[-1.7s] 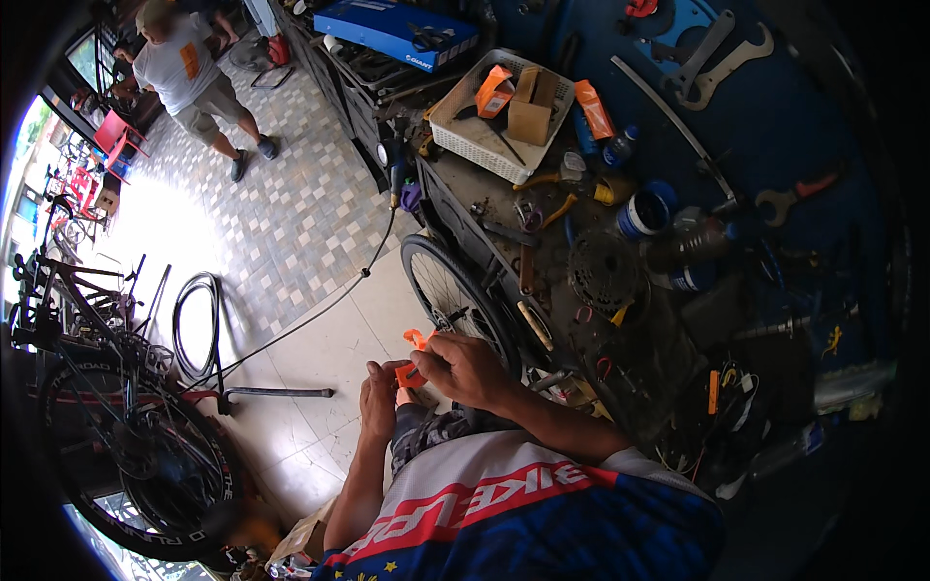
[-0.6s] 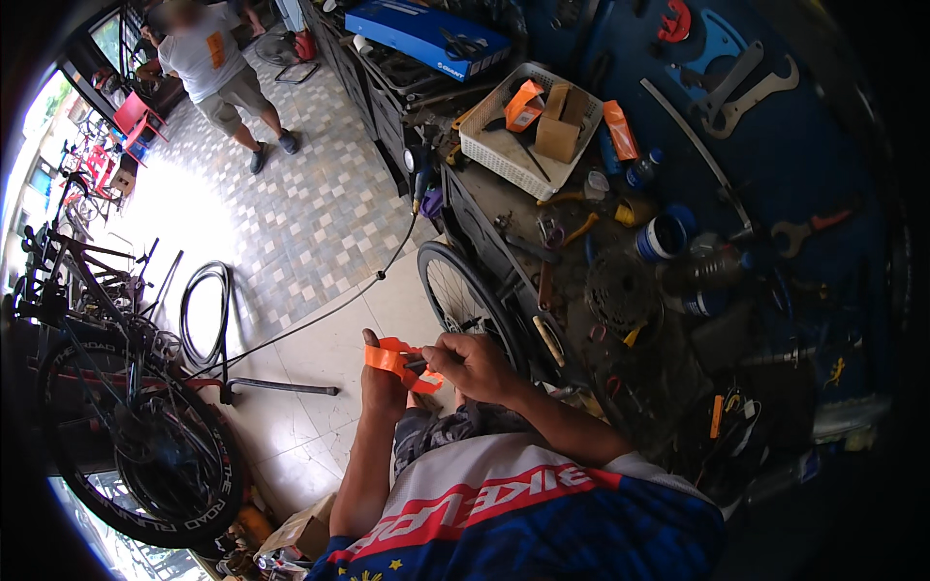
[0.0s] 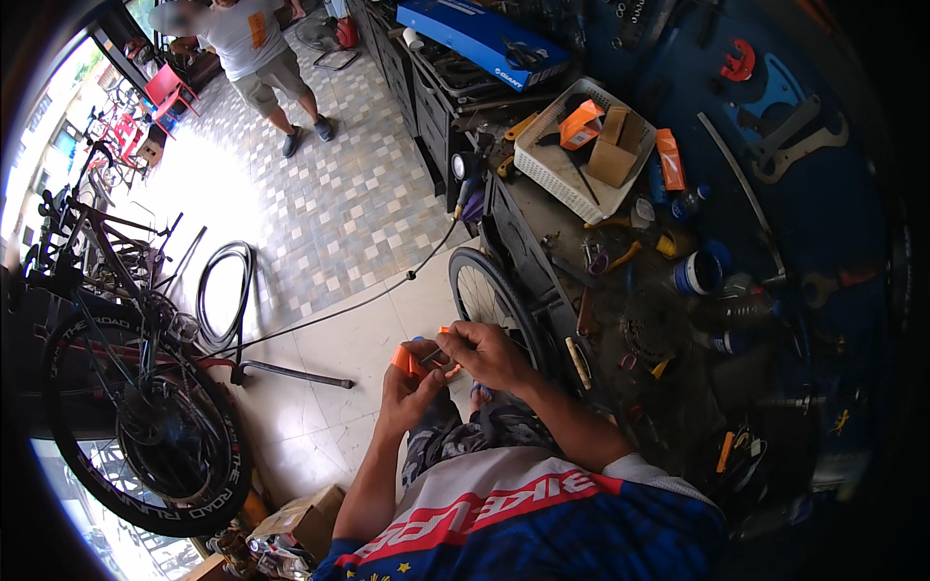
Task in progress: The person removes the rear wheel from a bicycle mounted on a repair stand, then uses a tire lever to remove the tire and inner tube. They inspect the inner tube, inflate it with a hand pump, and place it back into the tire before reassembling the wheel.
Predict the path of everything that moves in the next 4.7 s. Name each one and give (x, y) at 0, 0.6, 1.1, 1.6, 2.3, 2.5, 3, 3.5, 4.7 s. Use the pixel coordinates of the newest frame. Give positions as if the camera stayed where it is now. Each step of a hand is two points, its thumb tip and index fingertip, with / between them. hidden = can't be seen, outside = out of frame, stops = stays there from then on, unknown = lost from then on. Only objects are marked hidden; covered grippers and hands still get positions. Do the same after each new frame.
orange inner tube: (411, 360) (345, 279) (319, 240) (320, 252) (302, 302) (291, 310) (282, 436) (260, 495) (250, 483)
air inflator with pressure gauge and hose: (464, 170) (464, 170) (464, 170) (464, 170) (474, 180) (427, 173) (306, 334) (313, 462) (289, 448)
left hand: (437, 377)/(433, 343) (359, 293)/(373, 282) (325, 253)/(344, 244) (334, 250)/(337, 262) (304, 296)/(313, 304) (288, 306)/(297, 313) (241, 409)/(253, 411) (267, 478)/(253, 480) (248, 461)/(244, 464)
right hand: (442, 336)/(449, 352) (354, 255)/(380, 265) (343, 220)/(364, 232) (401, 221)/(407, 225) (456, 180)/(465, 178) (403, 194)/(405, 180) (344, 350)/(325, 319) (352, 462)/(328, 454) (319, 461)/(318, 454)

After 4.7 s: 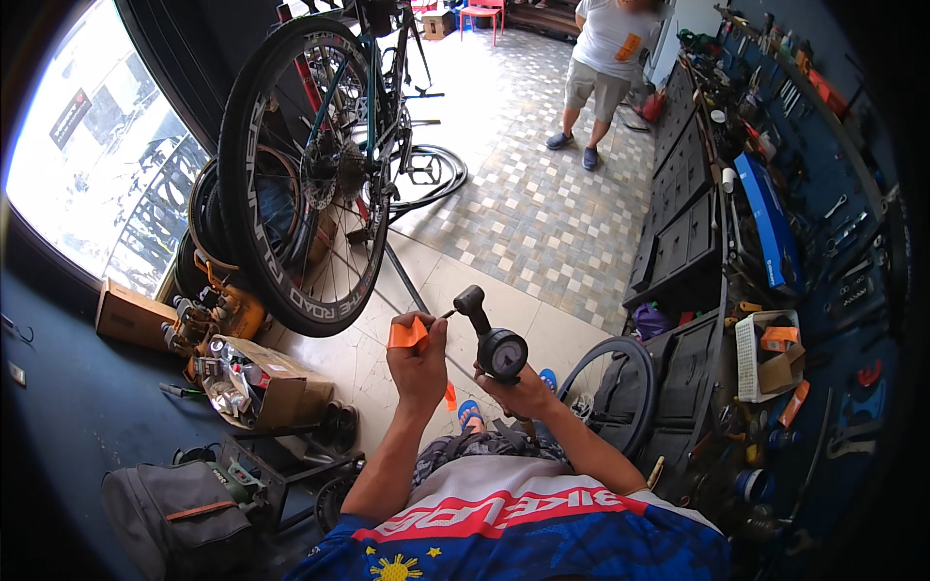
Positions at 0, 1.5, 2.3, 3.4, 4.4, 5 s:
air inflator with pressure gauge and hose: (501, 353) (485, 354) stops
left hand: (441, 323)/(430, 321) (427, 318)/(419, 321) (420, 322)/(417, 328) (428, 326)/(424, 330) stops

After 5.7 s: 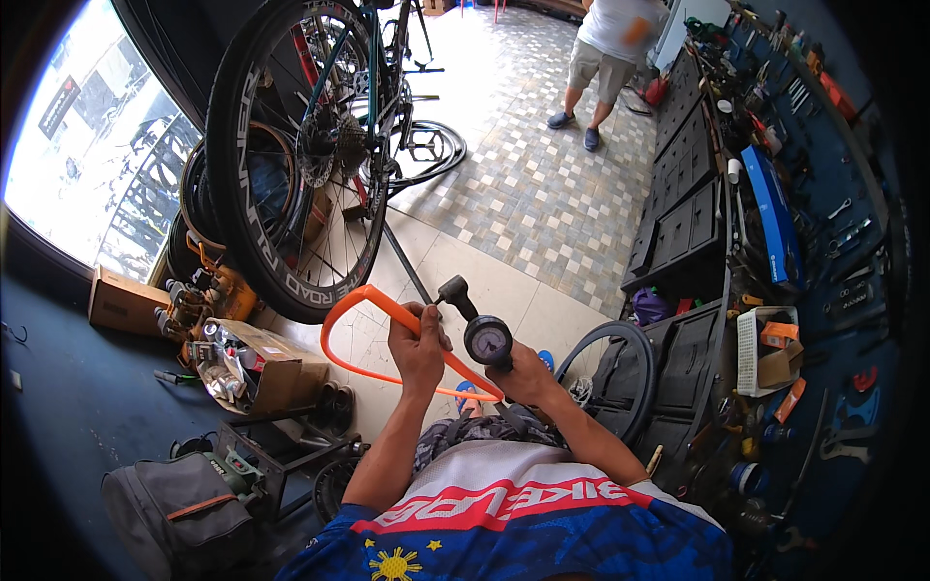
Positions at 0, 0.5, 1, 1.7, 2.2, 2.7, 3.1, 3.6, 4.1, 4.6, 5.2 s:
orange inner tube: (405, 340) (413, 358) (469, 369) (695, 212) (698, 135) (619, 260) (582, 309) (595, 370) (618, 416) (614, 407) (579, 405)
air inflator with pressure gauge and hose: (488, 340) (517, 316) (690, 282) (712, 286) (694, 296) (712, 291) stops
left hand: (429, 305)/(426, 312) (418, 323)/(416, 331) (457, 362)/(464, 349) (671, 119)/(690, 136) (687, 88)/(676, 106) (627, 242)/(612, 250) (607, 320)/(590, 321) (631, 361)/(613, 363) (655, 388)/(648, 386) (653, 398)/(641, 396) (616, 404)/(602, 403)
right hand: (491, 368)/(484, 344) (508, 351)/(510, 337) (664, 295)/(674, 292) (694, 286)/(705, 306) (666, 302)/(668, 311) (614, 295)/(643, 276) (576, 355)/(613, 341) (619, 391)/(635, 380) (659, 411)/(640, 414) (651, 420)/(638, 421) (604, 427)/(609, 426)

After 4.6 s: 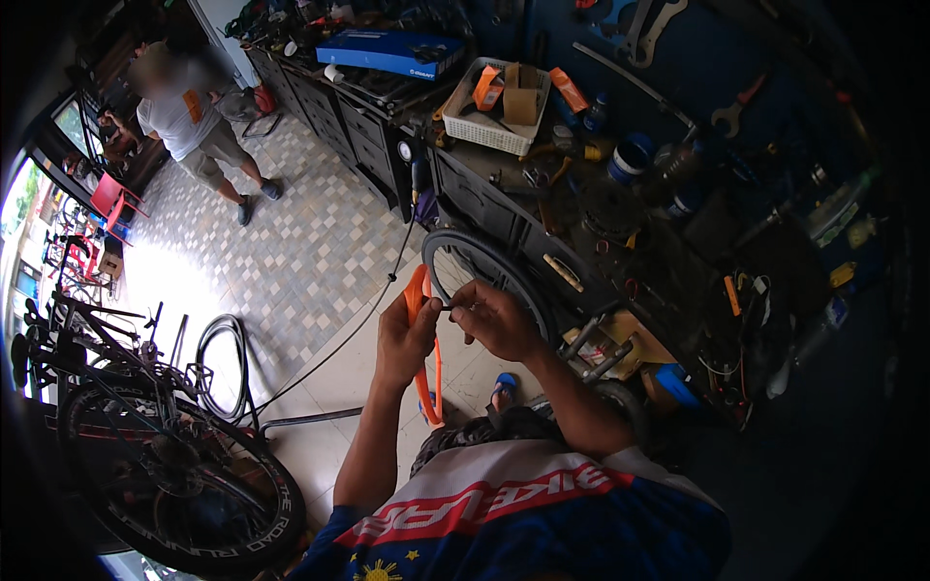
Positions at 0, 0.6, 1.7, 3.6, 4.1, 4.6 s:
orange inner tube: (426, 344) (421, 368) (412, 357) (563, 403) (574, 376) (491, 335)
black bicycle wheel with tire: (488, 290) (488, 290) (488, 290) (423, 371) (417, 393) (432, 382)
left hand: (433, 300)/(435, 306) (433, 333)/(434, 340) (448, 378)/(432, 374) (395, 392)/(393, 395) (376, 419)/(378, 421) (422, 403)/(427, 410)
right hand: (457, 307)/(459, 318) (454, 351)/(458, 343) (465, 384)/(461, 389) (659, 430)/(657, 431) (661, 352)/(661, 353) (494, 352)/(493, 362)

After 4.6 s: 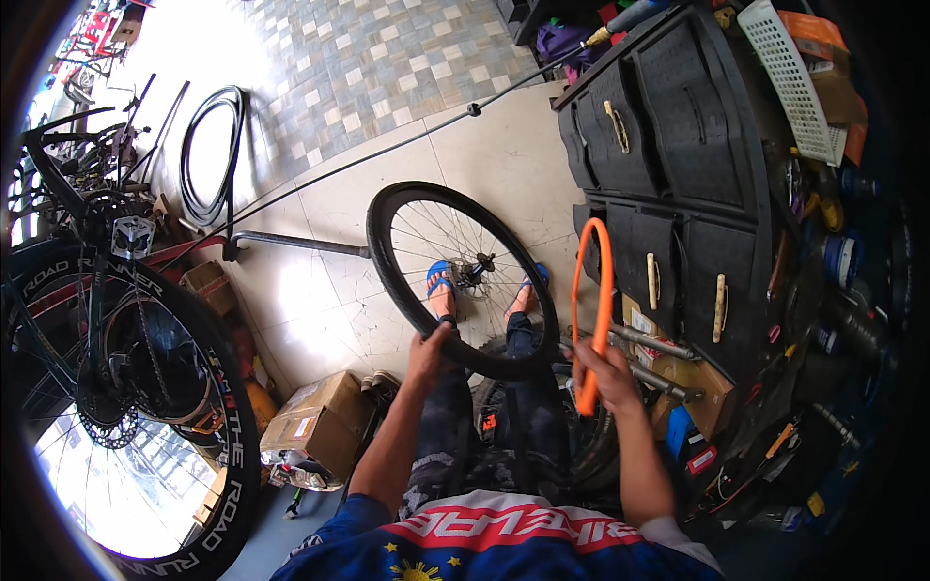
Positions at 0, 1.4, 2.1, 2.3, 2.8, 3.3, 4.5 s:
orange inner tube: (593, 317) (558, 299) (524, 194) (502, 218) (457, 268) stops
black bicycle wheel with tire: (464, 279) (471, 295) (477, 280) (477, 279) (470, 289) (473, 295) (472, 300)
left hand: (446, 325)/(447, 330) (444, 346)/(453, 352) (478, 316)/(486, 315) (482, 322)/(488, 323) (484, 345)/(492, 341) (492, 354)/(498, 353) (491, 377)/(497, 382)
right hand: (585, 347)/(573, 350) (571, 344)/(593, 327) (497, 233)/(501, 211) (453, 321)/(449, 298) (484, 368)/(490, 353) (498, 363)/(501, 354) (499, 371)/(503, 368)

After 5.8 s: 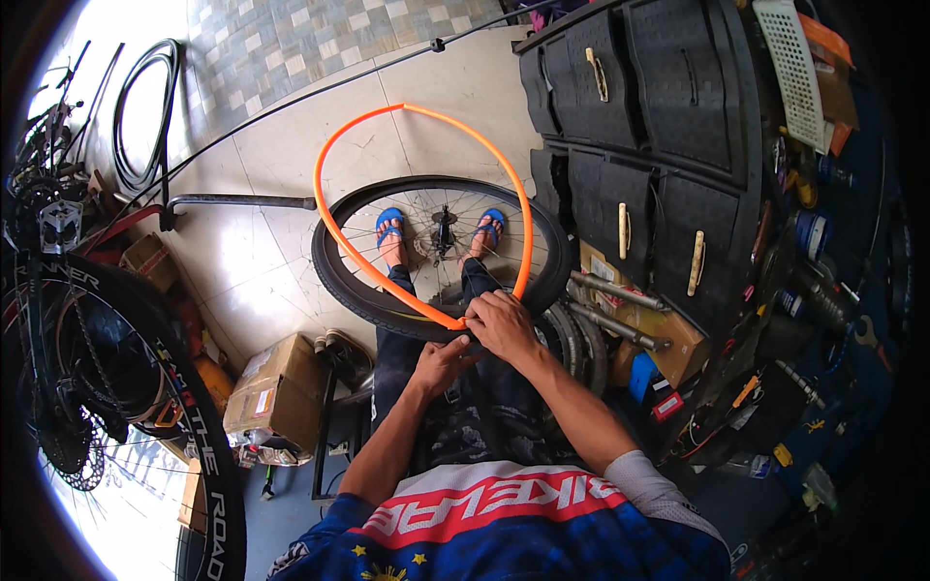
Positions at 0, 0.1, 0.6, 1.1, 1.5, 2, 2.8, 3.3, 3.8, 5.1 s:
orange inner tube: (423, 216) (423, 217) (420, 219) (420, 227) (433, 241) (438, 233) (446, 229) (443, 222) (435, 149) (423, 174)
black bicycle wheel with tire: (442, 253) (442, 253) (442, 255) (446, 267) (464, 289) (467, 281) (469, 281) (441, 282) (466, 213) (458, 152)
left hand: (464, 339)/(471, 331) (463, 340)/(471, 333) (459, 341)/(468, 338) (451, 370)/(449, 377) (381, 366)/(380, 322) (388, 352)/(399, 328) (414, 341)/(417, 321) (431, 355)/(418, 323) (340, 305)/(338, 297) (406, 395)/(396, 393)
right hand: (469, 320)/(476, 316) (468, 322)/(477, 317) (460, 329)/(466, 300) (465, 346)/(472, 324) (477, 363)/(484, 341) (488, 347)/(493, 324) (502, 339)/(505, 320) (501, 325)/(499, 309) (514, 221)/(503, 240) (542, 137)/(512, 138)

